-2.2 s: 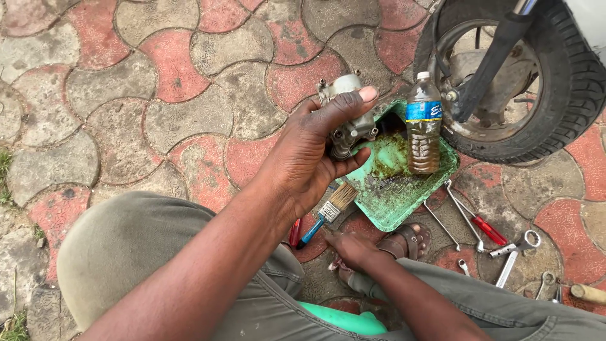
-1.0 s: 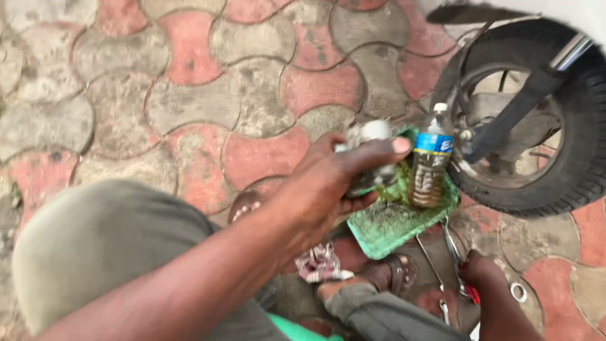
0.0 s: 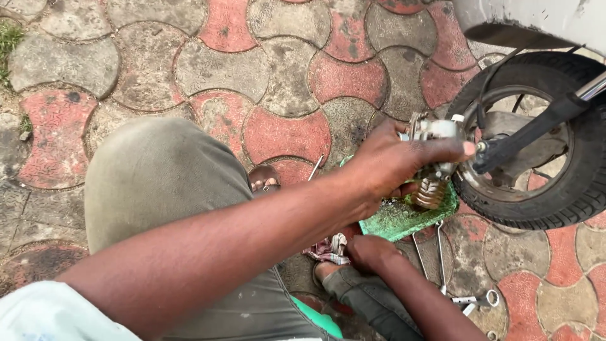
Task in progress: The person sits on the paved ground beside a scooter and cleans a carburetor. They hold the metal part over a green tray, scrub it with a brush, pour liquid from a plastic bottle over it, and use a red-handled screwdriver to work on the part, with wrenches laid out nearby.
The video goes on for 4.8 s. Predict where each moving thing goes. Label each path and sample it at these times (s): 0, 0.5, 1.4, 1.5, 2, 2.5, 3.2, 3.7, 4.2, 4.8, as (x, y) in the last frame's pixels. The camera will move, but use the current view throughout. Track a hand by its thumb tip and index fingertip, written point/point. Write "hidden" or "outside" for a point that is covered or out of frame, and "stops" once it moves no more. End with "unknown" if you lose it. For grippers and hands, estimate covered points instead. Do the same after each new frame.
metal carburetor: (434, 144) (438, 171) (424, 153) (425, 155) (425, 162) (417, 165) (415, 169) (417, 168) (424, 149) (439, 149)
large red-handled screwdriver: (417, 269) (380, 242) (445, 229) (482, 228) outside outside outside outside (600, 227) outside
left hand: (464, 153)/(434, 146) (467, 182)/(430, 161) (460, 157)/(417, 140) (461, 169)/(415, 144) (451, 186)/(420, 151) (452, 190)/(410, 153) (444, 190)/(408, 159) (445, 190)/(408, 157) (445, 178)/(415, 135) (464, 179)/(427, 134)
right hand: (356, 262)/(356, 261) (370, 254)/(365, 240) (408, 258)/(408, 240) (442, 263)/(442, 237) outside (544, 248)/(576, 241) (503, 249)/(535, 249) (513, 257)/(536, 258) (529, 254)/(562, 227) (543, 248)/(554, 239)

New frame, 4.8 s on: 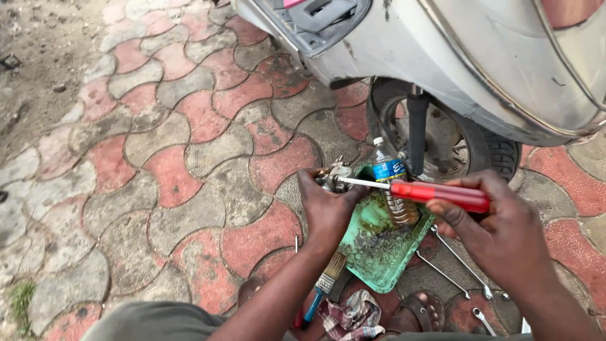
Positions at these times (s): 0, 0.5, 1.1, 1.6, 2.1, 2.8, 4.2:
metal carburetor: (335, 177) (331, 178) (339, 185) (344, 185) (337, 184) (338, 186) (352, 190)
large red-handled screwdriver: (413, 191) (406, 192) (407, 201) (422, 189) (407, 199) (403, 200) (410, 198)
left hand: (366, 187)/(321, 172) (354, 188)/(315, 174) (367, 194)/(326, 179) (374, 194)/(332, 179) (368, 190)/(325, 179) (364, 195)/(329, 179) (376, 203)/(341, 180)
right hand: (438, 210)/(450, 194) (432, 214)/(438, 193) (429, 222)/(438, 191) (453, 196)/(459, 180) (433, 224)/(448, 198) (431, 217)/(440, 183) (427, 212)/(446, 187)

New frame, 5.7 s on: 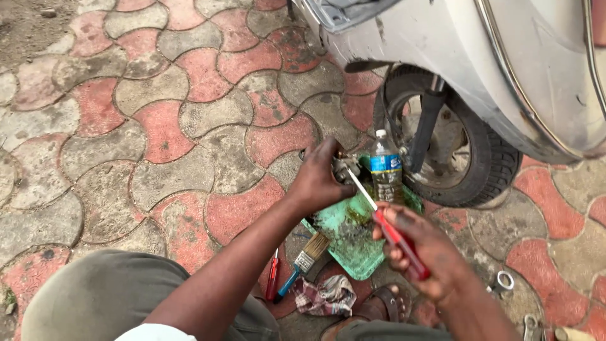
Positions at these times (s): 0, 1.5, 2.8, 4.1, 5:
metal carburetor: (345, 169) (333, 187) (332, 187) (332, 181) (328, 182)
large red-handled screwdriver: (386, 224) (400, 202) (398, 207) (392, 199) (391, 201)
left hand: (352, 190)/(339, 155) (349, 181)/(334, 173) (349, 187)/(335, 173) (346, 182)/(332, 168) (344, 184)/(328, 170)
right hand: (382, 222)/(380, 205) (413, 209)/(433, 193) (407, 215)/(430, 191) (406, 210)/(432, 183) (408, 211)/(430, 201)

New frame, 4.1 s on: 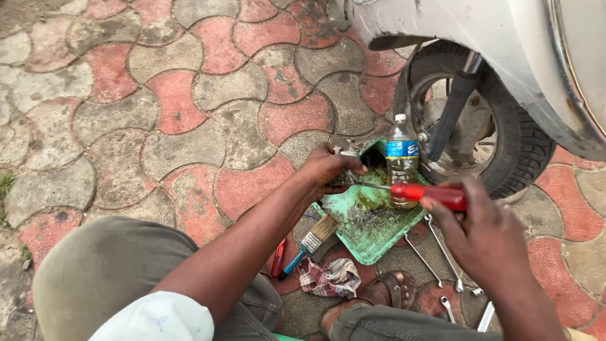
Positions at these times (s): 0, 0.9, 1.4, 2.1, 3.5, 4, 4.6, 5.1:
right hand: (425, 204)/(454, 178) (424, 206)/(448, 197) (422, 206)/(453, 193) (416, 216)/(434, 185) (419, 212)/(449, 190) (419, 209)/(451, 191) (422, 212)/(443, 179) (422, 216)/(443, 202)

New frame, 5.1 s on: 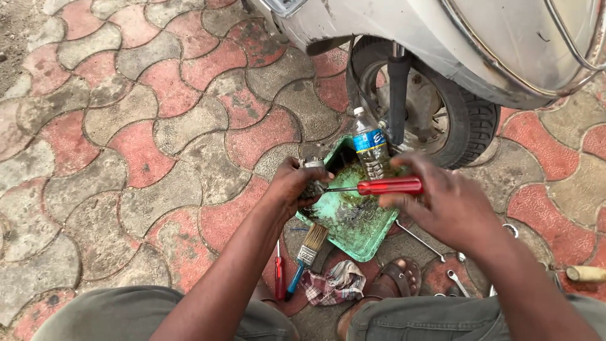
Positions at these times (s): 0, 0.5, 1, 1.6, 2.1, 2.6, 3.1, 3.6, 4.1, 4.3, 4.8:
metal carburetor: (312, 181) (313, 181) (312, 180) (317, 171) (307, 172) (317, 176) (317, 178) (318, 181) (320, 183) (319, 185) (324, 188)
large red-handled screwdriver: (373, 188) (375, 190) (369, 202) (363, 210) (364, 207) (367, 206) (364, 209) (375, 194) (374, 198) (376, 197) (369, 190)
left hand: (329, 174)/(307, 165) (328, 173)/(309, 166) (327, 181)/(304, 161) (330, 186)/(307, 160) (322, 174)/(301, 159) (334, 179)/(313, 162) (335, 182)/(312, 165) (334, 179)/(309, 167) (337, 181)/(312, 168) (336, 182)/(311, 170) (340, 187)/(315, 172)
right hand: (391, 200)/(409, 180) (391, 204)/(405, 174) (387, 211)/(384, 203) (374, 221)/(363, 197) (371, 225)/(363, 201) (371, 223)/(366, 198) (376, 227)/(366, 201) (383, 195)/(399, 175) (381, 210)/(390, 183) (390, 211)/(394, 191) (388, 205)/(406, 168)

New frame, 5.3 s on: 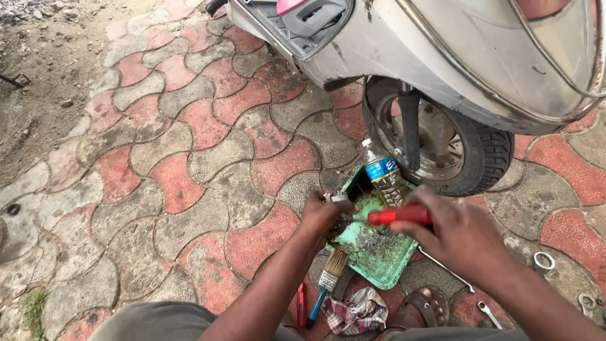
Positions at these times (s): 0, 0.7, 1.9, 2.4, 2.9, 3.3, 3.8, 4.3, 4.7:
right hand: (393, 230)/(407, 198) (395, 226)/(408, 191) (397, 225)/(407, 188) (395, 226)/(412, 201) (399, 219)/(416, 201) (397, 227)/(406, 198) stops

